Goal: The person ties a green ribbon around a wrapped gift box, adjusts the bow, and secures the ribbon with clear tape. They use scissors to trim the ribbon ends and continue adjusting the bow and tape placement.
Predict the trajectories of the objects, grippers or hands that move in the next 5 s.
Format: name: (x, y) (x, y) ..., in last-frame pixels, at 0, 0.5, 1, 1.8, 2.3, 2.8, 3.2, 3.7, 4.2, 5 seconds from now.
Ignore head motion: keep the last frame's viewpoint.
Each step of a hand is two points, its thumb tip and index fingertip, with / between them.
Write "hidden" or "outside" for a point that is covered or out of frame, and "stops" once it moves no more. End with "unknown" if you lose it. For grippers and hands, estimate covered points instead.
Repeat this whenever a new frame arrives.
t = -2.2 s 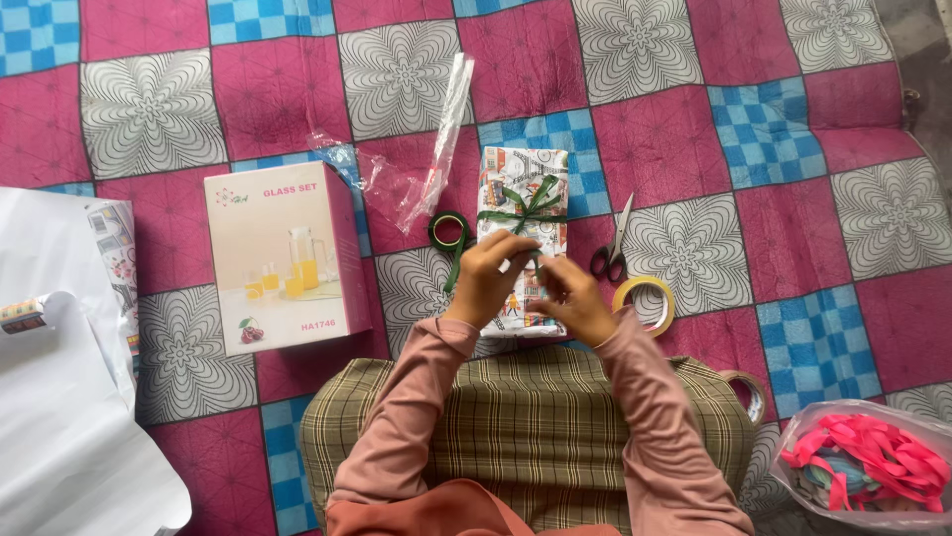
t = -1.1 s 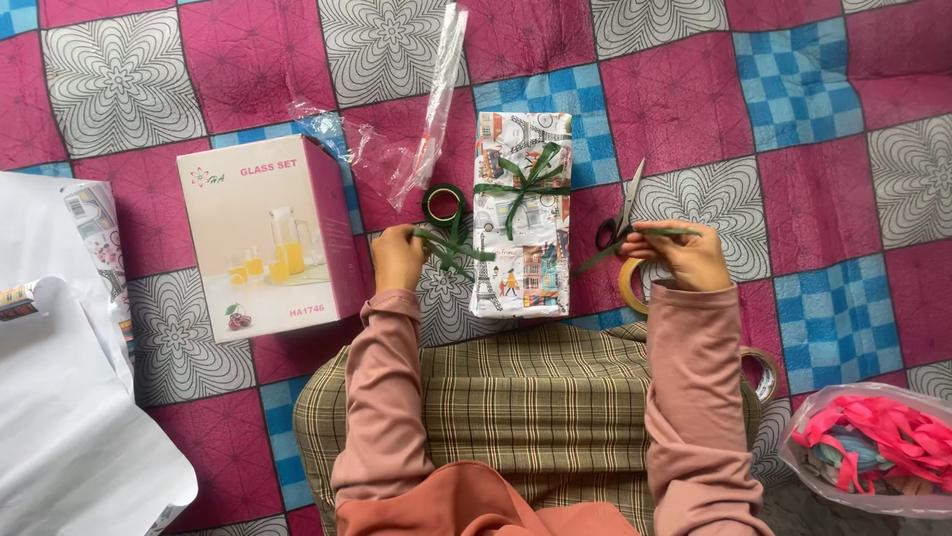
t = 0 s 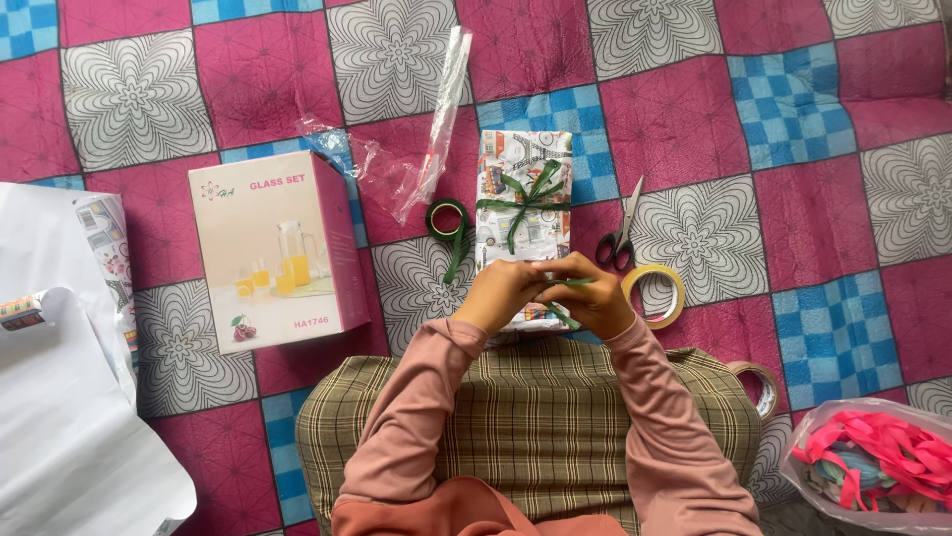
green ribbon piece: (553, 286) (559, 281) (558, 282) (539, 277) (539, 284) (536, 275) (541, 273) (542, 283) (535, 294) (531, 282)
left hand: (547, 286)/(543, 281) (541, 289)/(546, 277) (538, 288)/(539, 280) (540, 288)/(535, 265) (537, 288)/(543, 265) (535, 276)/(535, 246) (536, 282)/(538, 253) (534, 282)/(541, 267) (533, 284)/(546, 270) (493, 283)/(494, 282)
right hand: (550, 302)/(540, 293) (568, 278)/(560, 272) (563, 282)/(560, 274) (543, 267)/(534, 259) (540, 277)/(535, 268) (559, 286)/(555, 279) (537, 276)/(550, 265) (559, 265)/(542, 260) (549, 264)/(536, 263) (560, 266)/(560, 260)

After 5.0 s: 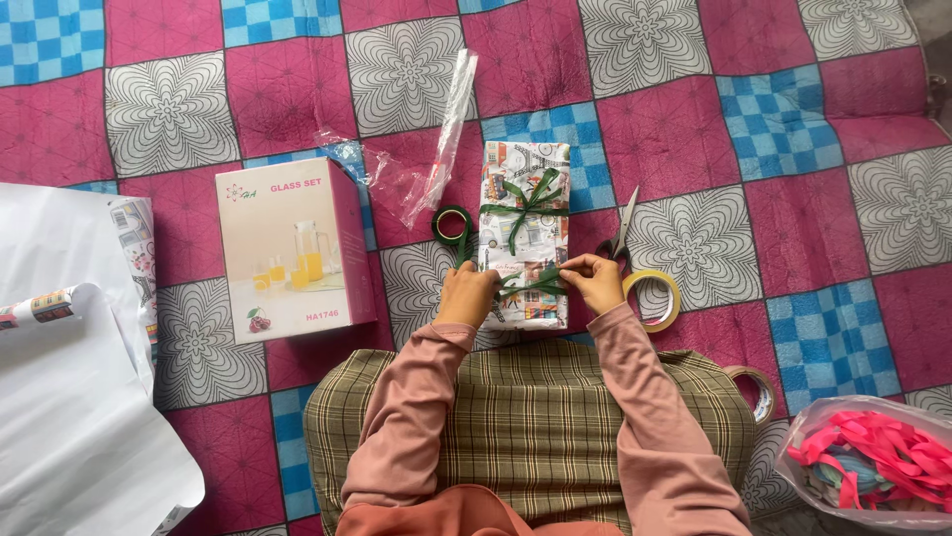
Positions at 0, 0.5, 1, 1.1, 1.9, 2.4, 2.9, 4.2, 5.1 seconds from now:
left hand: (497, 286)/(498, 284) (485, 288)/(490, 285) (516, 265)/(514, 255) (517, 269)/(512, 250) (526, 292)/(524, 283) (523, 295)/(520, 289) (525, 292)/(523, 285) (524, 287)/(524, 279) (523, 284)/(511, 254)
right hand: (562, 272)/(562, 266) (574, 261)/(567, 267) (522, 284)/(522, 278) (527, 279)/(526, 274) (546, 271)/(542, 253) (561, 274)/(552, 261) (605, 251)/(617, 243) (545, 277)/(542, 271) (552, 290)/(548, 287)

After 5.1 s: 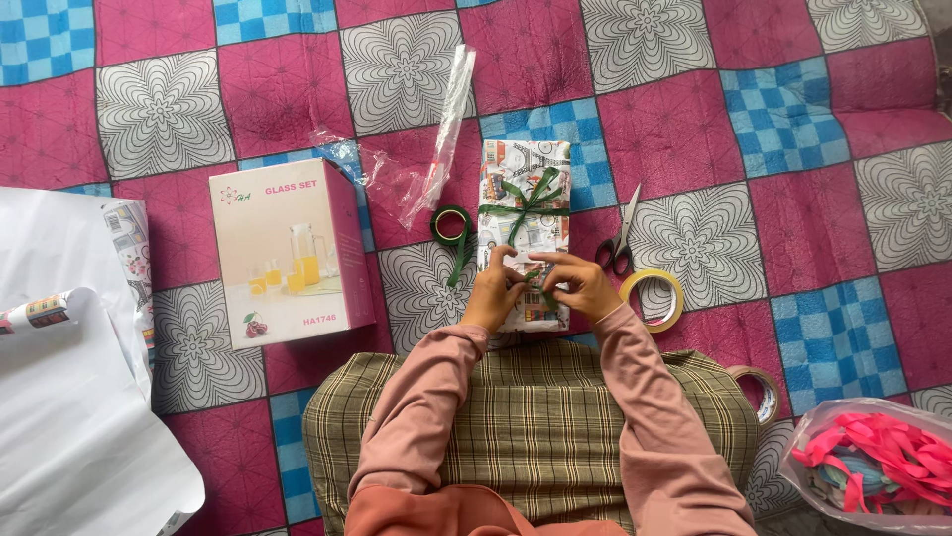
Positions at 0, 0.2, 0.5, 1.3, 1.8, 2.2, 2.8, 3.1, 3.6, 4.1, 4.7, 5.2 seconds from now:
left hand: (525, 286)/(512, 256) (524, 286)/(514, 253) (524, 286)/(519, 259) (526, 285)/(528, 267) (520, 293)/(526, 284) (524, 292)/(518, 282) (524, 283)/(522, 275) (518, 284)/(518, 275) (514, 286)/(511, 283) (513, 289)/(503, 286) (513, 294)/(501, 291) (495, 283)/(488, 278)
right hand: (555, 293)/(550, 289) (540, 299)/(538, 293) (543, 281)/(540, 276) (545, 285)/(540, 279) (542, 286)/(532, 287) (543, 284)/(539, 287) (545, 284)/(535, 286) (545, 283)/(539, 276) (555, 277)/(551, 273) (567, 271)/(562, 269) (568, 270)/(565, 270) (587, 250)/(585, 242)

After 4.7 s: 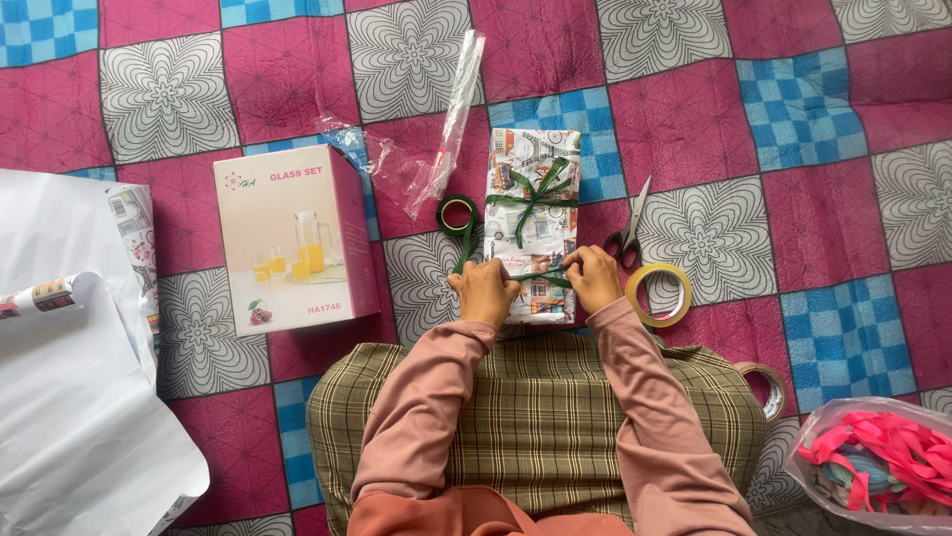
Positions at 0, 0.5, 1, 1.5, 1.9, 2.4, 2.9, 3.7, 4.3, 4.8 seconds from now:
green ribbon piece: (538, 275) (535, 279) (537, 280) (536, 280) (538, 280) (539, 281) (535, 283) (522, 286) (516, 284) (541, 289)
left hand: (516, 287)/(504, 284) (499, 276)/(491, 271) (512, 286)/(506, 281) (517, 284)/(516, 272) (520, 279)/(519, 260) (512, 281)/(521, 262) (481, 251)/(475, 245) (489, 285)/(477, 280) (501, 287)/(477, 277) (515, 270)/(481, 249)
right hand: (573, 264)/(570, 263) (593, 244)/(591, 236) (563, 269)/(569, 264) (565, 262)/(559, 258) (563, 262)/(557, 260) (562, 261)/(561, 254) (596, 242)/(598, 233) (542, 302)/(541, 273) (536, 294)/(535, 276) (589, 284)/(582, 270)

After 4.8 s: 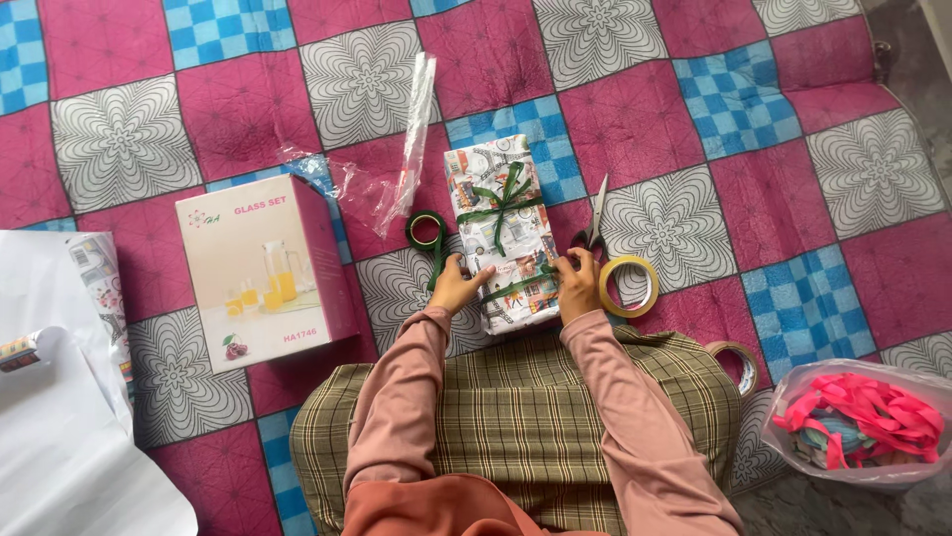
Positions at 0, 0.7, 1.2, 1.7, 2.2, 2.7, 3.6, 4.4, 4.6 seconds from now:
gift box wrapped in printed paper: (503, 235) (508, 230) (499, 231) (440, 245) (438, 244) (418, 254) (438, 257) (478, 249) (483, 249)
green ribbon piece: (519, 284) (529, 281) (516, 283) (465, 296) (446, 310) (428, 323) (460, 320) (502, 313) (505, 312)
left hand: (493, 269)/(459, 252) (495, 258)/(476, 260) (470, 253)/(470, 254) (451, 266)/(398, 238) (488, 268)/(426, 194) (437, 274)/(378, 203) (426, 271)/(377, 225) (469, 327)/(472, 304) (465, 319)/(471, 305)
right hand: (564, 275)/(556, 261) (566, 267)/(570, 263) (551, 272)/(553, 265) (458, 321)/(448, 299) (443, 326)/(452, 297) (453, 322)/(442, 313) (510, 272)/(510, 259) (539, 313)/(538, 292) (534, 313)/(538, 297)

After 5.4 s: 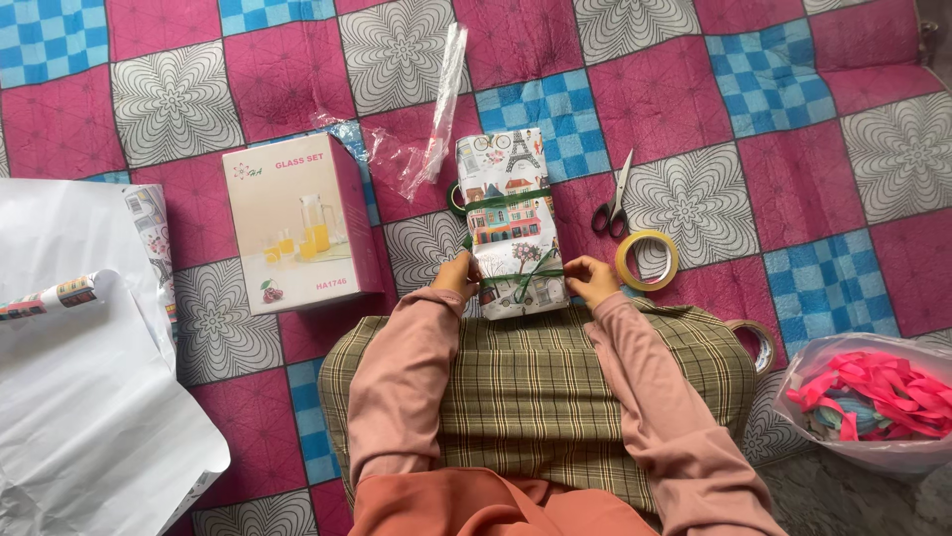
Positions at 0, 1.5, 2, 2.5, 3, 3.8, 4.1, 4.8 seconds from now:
gift box wrapped in printed paper: (512, 223) (515, 244) (532, 236) (541, 232) (534, 231) (508, 236) stops
green ribbon piece: (525, 277) (513, 254) stops
green ribbon piece: (506, 199) (487, 225) (517, 216) (524, 212) (513, 211) (500, 198) (522, 194) (498, 203)
left hand: (478, 288)/(474, 270) (451, 213)/(468, 220) (493, 225)/(491, 206) (516, 229)/(514, 210) (501, 220)/(500, 211) (483, 204)/(487, 200) (525, 210)/(531, 173) (471, 226)/(469, 209)
right hand: (565, 279)/(564, 267) (485, 256)/(515, 197) (529, 233)/(569, 168) (543, 228)/(577, 166) (532, 234)/(573, 167) (514, 229)/(544, 186) (533, 218)/(540, 190) (510, 221)/(509, 210)

